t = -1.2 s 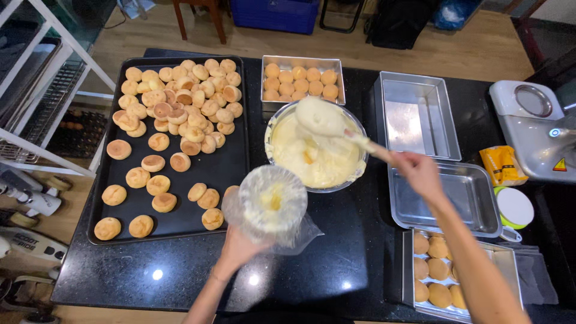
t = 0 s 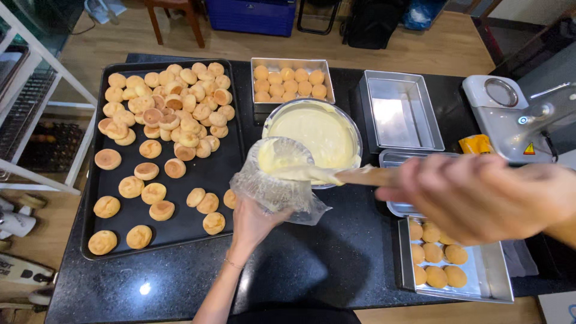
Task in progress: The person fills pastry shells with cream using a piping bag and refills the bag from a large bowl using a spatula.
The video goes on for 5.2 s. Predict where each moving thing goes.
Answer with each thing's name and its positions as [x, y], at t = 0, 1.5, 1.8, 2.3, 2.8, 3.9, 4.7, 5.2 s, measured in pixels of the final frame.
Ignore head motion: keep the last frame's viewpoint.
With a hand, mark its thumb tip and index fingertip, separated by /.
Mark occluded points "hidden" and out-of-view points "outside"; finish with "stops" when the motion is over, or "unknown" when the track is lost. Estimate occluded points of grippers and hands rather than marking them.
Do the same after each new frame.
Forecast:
wooden-handled spatula: [340, 176] [340, 157] [361, 131] [389, 124] [341, 179] [364, 162] stops
clear plastic piping bag: [281, 178] [254, 207] [273, 188] [303, 184] [285, 173] [299, 227] [298, 213] [336, 65]
clear glass cup: [277, 180] [251, 207] [272, 190] [277, 183] [283, 175] [297, 232] stops
left hand: [291, 208]/[266, 178] [267, 244]/[250, 218] [278, 224]/[265, 191] [302, 210]/[293, 164] [302, 205]/[280, 180] [284, 248]/[274, 227] [238, 198]/[254, 188] [300, 86]/[295, 54]
right hand: [403, 194]/[438, 158] [374, 162]/[383, 175] [402, 138]/[403, 145] [460, 104]/[483, 86] [399, 204]/[423, 170] [382, 209]/[372, 217] [372, 199]/[346, 190] outside

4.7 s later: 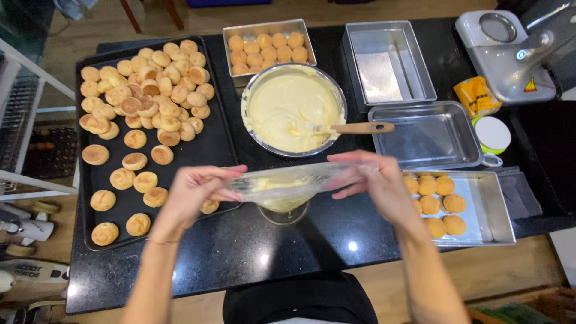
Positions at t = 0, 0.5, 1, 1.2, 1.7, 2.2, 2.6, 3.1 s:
clear plastic piping bag: [286, 187] [284, 19] [333, 53] [313, 53] [314, 69] [318, 66] [327, 83] [350, 110]
left hand: [226, 181]/[241, 169] [254, 51]/[246, 17] outside/[358, 14] outside [304, 15]/[312, 32] [315, 51]/[311, 55] [325, 114]/[333, 83] [336, 145]/[324, 102]
right hand: [357, 162]/[331, 157] outside [313, 25]/[308, 33] [313, 16]/[302, 21] [317, 31]/[298, 29] [309, 67]/[317, 58] [321, 67]/[317, 66] [358, 101]/[358, 93]

